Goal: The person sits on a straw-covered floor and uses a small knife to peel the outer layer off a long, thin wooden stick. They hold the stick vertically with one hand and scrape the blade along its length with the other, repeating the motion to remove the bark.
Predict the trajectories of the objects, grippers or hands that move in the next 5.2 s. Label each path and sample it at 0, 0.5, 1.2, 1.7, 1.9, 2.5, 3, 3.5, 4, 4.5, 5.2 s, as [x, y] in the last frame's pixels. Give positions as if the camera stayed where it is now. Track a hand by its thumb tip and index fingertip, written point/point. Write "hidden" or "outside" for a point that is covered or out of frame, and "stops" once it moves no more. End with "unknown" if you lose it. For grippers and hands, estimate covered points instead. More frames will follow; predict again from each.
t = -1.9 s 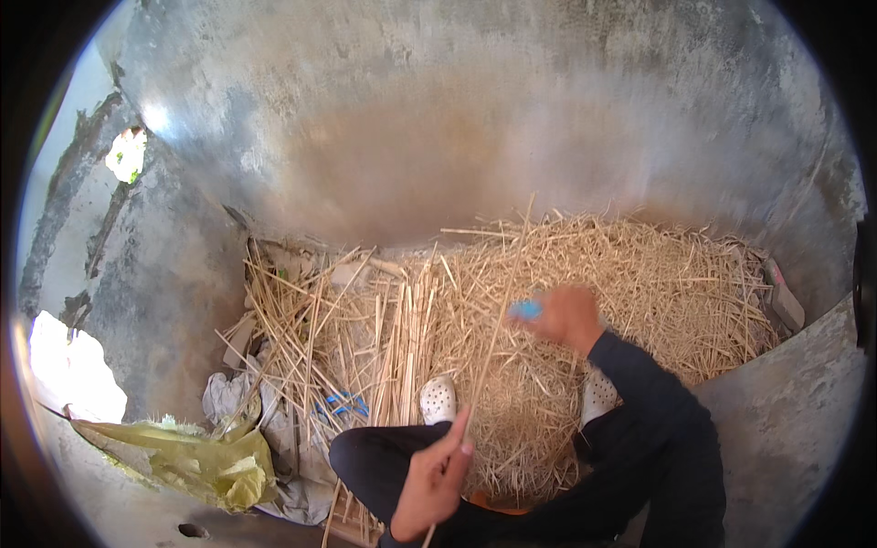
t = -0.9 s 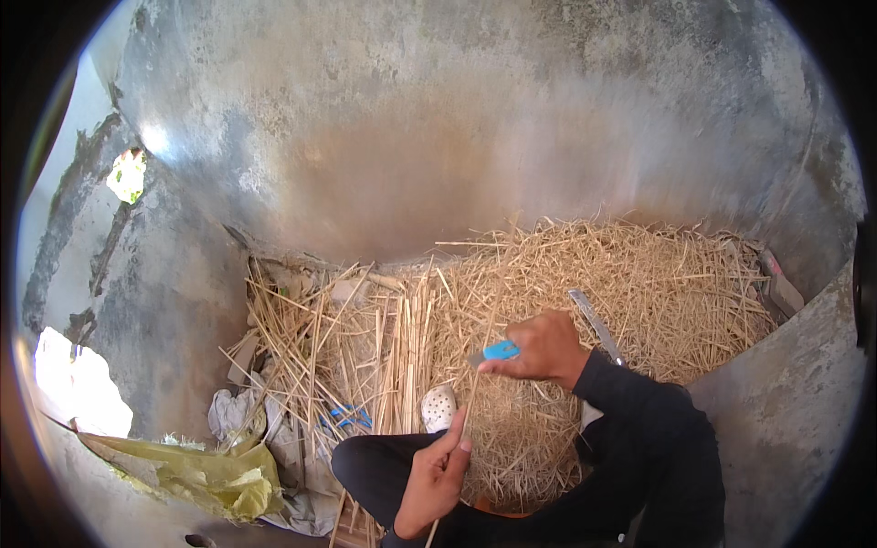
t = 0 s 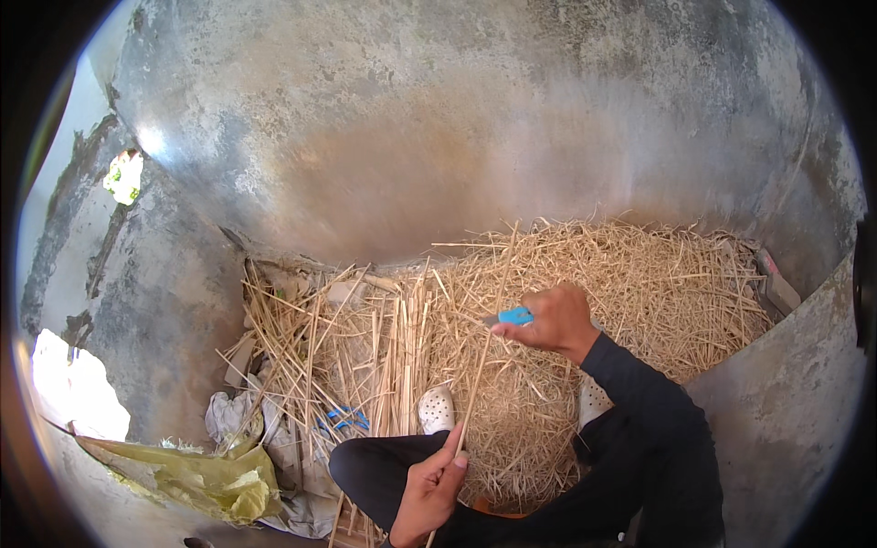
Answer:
long thin wooden stick: [478, 375] [545, 405] [478, 370] [477, 369] [478, 375] [485, 394] [468, 386] [487, 436] [475, 374] [485, 363] [475, 366]
small blue utility knife: [515, 316] [641, 226] [500, 352] [514, 318] [520, 298] [523, 292] [502, 325] [569, 248] [501, 364] [519, 310] [557, 273]
left hand: [469, 460]/[463, 428] [491, 508]/[493, 480] [468, 438]/[469, 406] [470, 450]/[466, 415] [470, 458]/[464, 423] [477, 476]/[472, 442] [465, 468]/[455, 430] [478, 504]/[478, 477] [455, 457]/[464, 424] [461, 451]/[475, 420] [450, 453]/[466, 420]
right hand: [496, 333]/[540, 321] [613, 215]/[630, 241] [480, 372]/[525, 351] [491, 349]/[529, 336] [497, 321]/[539, 315] [500, 304]/[532, 306] [482, 346]/[527, 326] [545, 244]/[571, 255] [484, 388]/[520, 360] [499, 333]/[535, 325] [533, 276]/[554, 285]

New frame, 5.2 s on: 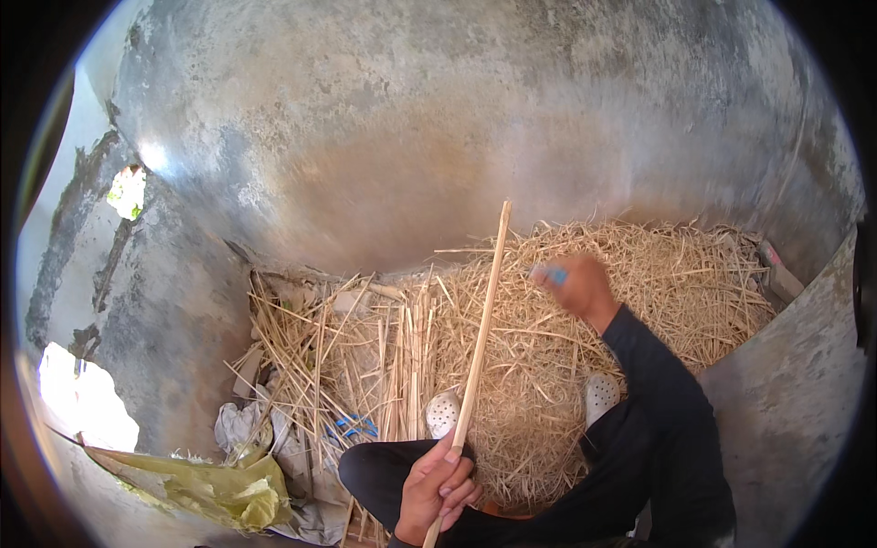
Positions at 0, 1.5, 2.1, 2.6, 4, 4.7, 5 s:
long thin wooden stick: [476, 370] [475, 385] [481, 387] [521, 395] [490, 329] [485, 372] [492, 370]
small blue utility knife: [554, 275] [508, 314] [511, 315] [586, 226] [527, 293] [511, 338] [515, 331]
left hand: [453, 456]/[468, 424] [469, 467]/[459, 430] [472, 466]/[463, 430] [478, 493]/[479, 461] [493, 349]/[486, 355] [482, 415]/[486, 396] [487, 418]/[484, 389]
right hand: [529, 279]/[552, 287] [486, 338]/[528, 324] [490, 334]/[531, 317] [563, 221]/[593, 244] [508, 304]/[546, 302] [496, 354]/[530, 347] [500, 346]/[535, 341]

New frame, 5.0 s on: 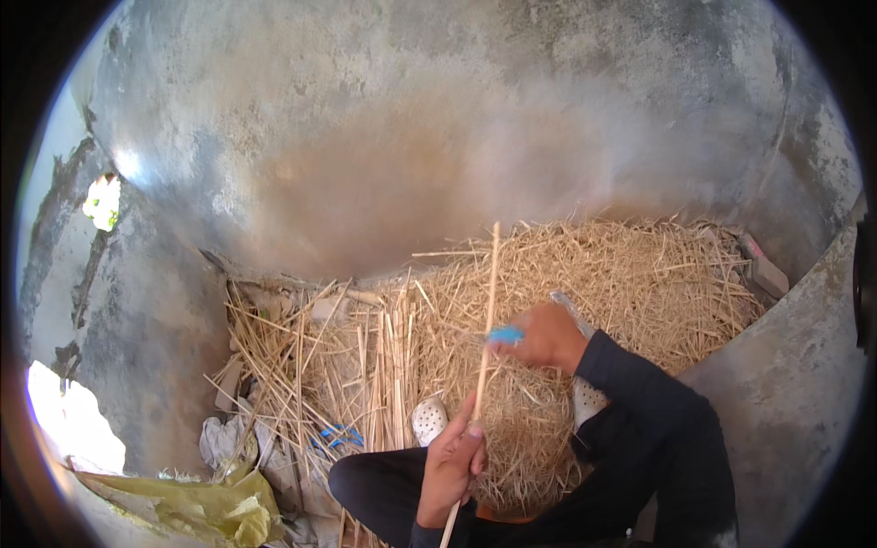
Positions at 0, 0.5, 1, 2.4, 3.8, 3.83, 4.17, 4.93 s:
long thin wooden stick: [482, 378] [488, 380] [464, 383] [478, 371] [477, 378] [473, 379] [486, 393] [465, 376]
small blue utility knife: [504, 336] [523, 304] [488, 368] [508, 317] [510, 311] [505, 315] [522, 290] [488, 372]
left hand: [481, 428]/[474, 397] [492, 441]/[476, 402] [474, 438]/[458, 400] [477, 434]/[466, 404] [477, 453]/[463, 418] [474, 453]/[460, 419] [484, 474]/[475, 440] [471, 458]/[456, 423]
right hand: [490, 352]/[524, 344] [505, 320]/[527, 314] [476, 388]/[509, 370] [491, 334]/[522, 326] [490, 338]/[524, 327] [487, 345]/[521, 333] [501, 309]/[537, 301] [477, 378]/[519, 354]

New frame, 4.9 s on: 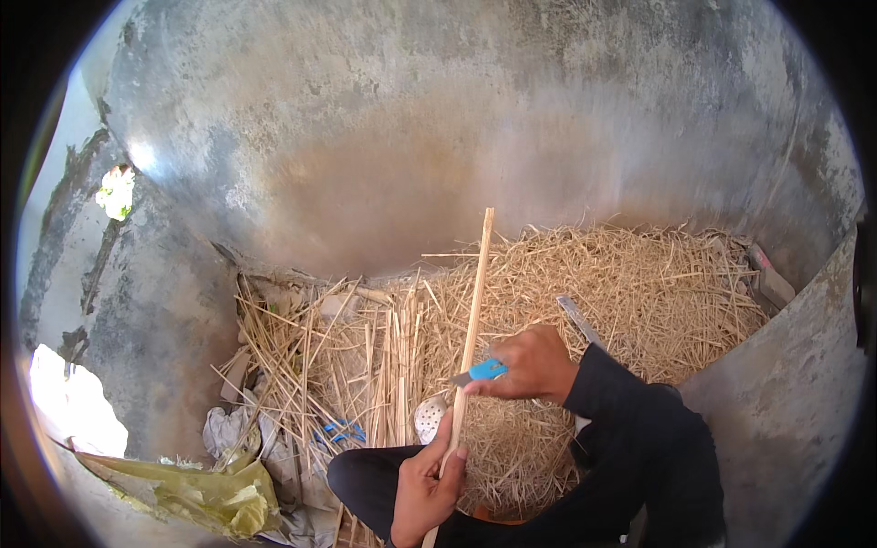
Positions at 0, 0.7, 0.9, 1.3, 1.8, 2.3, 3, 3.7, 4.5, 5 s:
long thin wooden stick: [465, 373] [487, 382] [460, 374] [469, 377] [462, 383] [499, 387] [470, 372] [490, 378] [483, 382] [485, 393]
small blue utility knife: [486, 370] [527, 282] [480, 379] [503, 339] [499, 328] [546, 256] [504, 322] [525, 295] [512, 315] [534, 256]
left hand: [466, 452]/[453, 418] [478, 462]/[461, 425] [466, 455]/[447, 418] [467, 452]/[451, 416] [463, 446]/[455, 409] [479, 472]/[474, 434] [468, 460]/[461, 425] [496, 473]/[481, 434] [481, 473]/[472, 435] [490, 480]/[483, 443]
right hand: [475, 374]/[518, 353] [496, 309]/[535, 309] [465, 402]/[506, 377] [478, 384]/[517, 352] [483, 339]/[530, 320] [513, 291]/[541, 290] [480, 351]/[521, 339] [501, 321]/[533, 315] [493, 334]/[539, 316] [532, 252]/[560, 262]

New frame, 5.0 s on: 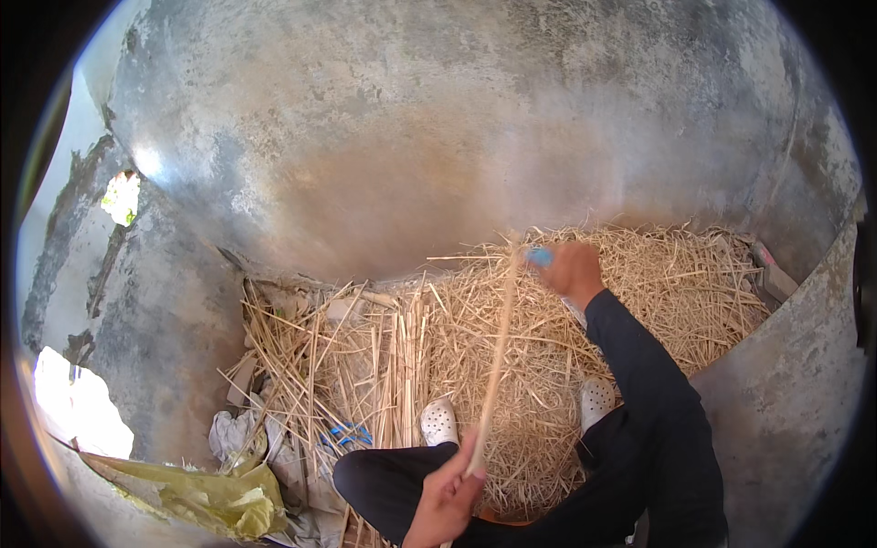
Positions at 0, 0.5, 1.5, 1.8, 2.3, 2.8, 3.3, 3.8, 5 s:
long thin wooden stick: [491, 392] [474, 377] [465, 376] [491, 383] [475, 374] [514, 387] [472, 376] [467, 379] [497, 399]
small blue utility knife: [539, 256] [496, 373] [500, 343] [537, 275] [509, 329] [578, 243] [516, 320] [481, 399] [553, 267]
left hand: [495, 479]/[489, 443] [468, 457]/[462, 419] [450, 462]/[461, 426] [463, 467]/[473, 430] [458, 466]/[470, 440] [477, 492]/[488, 462] [456, 459]/[455, 427] [466, 457]/[453, 423] [480, 479]/[473, 445]
right hand: [536, 253]/[565, 262] [485, 376]/[529, 356] [486, 352]/[525, 342] [509, 304]/[545, 310] [486, 359]/[530, 334] [549, 245]/[580, 268] [487, 367]/[531, 349] [474, 410]/[513, 378] [532, 276]/[568, 277]

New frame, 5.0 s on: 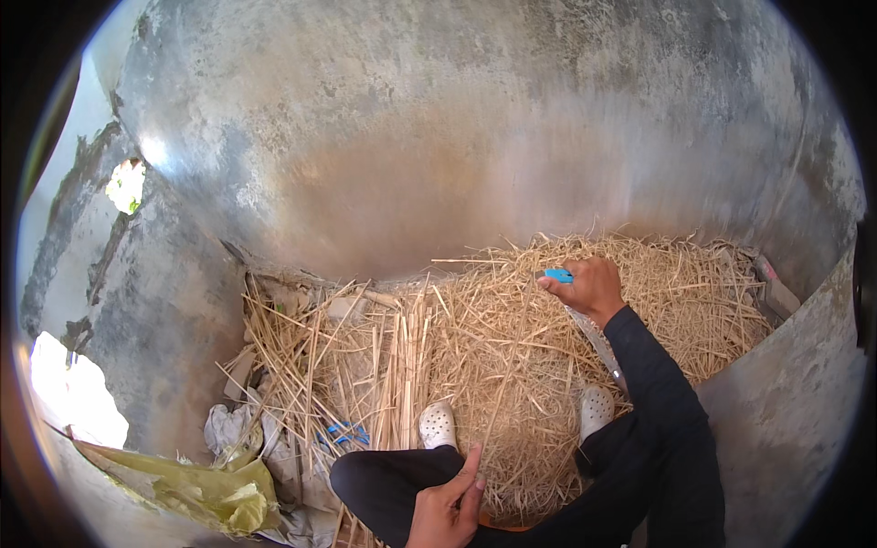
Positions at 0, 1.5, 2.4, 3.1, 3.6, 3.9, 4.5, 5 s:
long thin wooden stick: [499, 406] [471, 396] [489, 400] [517, 428] [481, 376] [479, 381] [479, 388] [477, 392]
small blue utility knife: [558, 275] [501, 361] [527, 317] [611, 239] [517, 334] [509, 347] [528, 316] [498, 377]
left hand: [480, 484]/[473, 450] [473, 468]/[461, 433] [475, 483]/[470, 455] [483, 503]/[479, 469] [462, 460]/[466, 431] [468, 463]/[466, 436] [474, 478]/[477, 453] [477, 485]/[476, 458]
right hand: [537, 283]/[572, 285] [482, 383]/[519, 367] [500, 344]/[532, 340] [584, 233]/[606, 262] [495, 363]/[533, 353] [493, 369]/[532, 350] [506, 338]/[545, 334] [489, 377]/[522, 356]

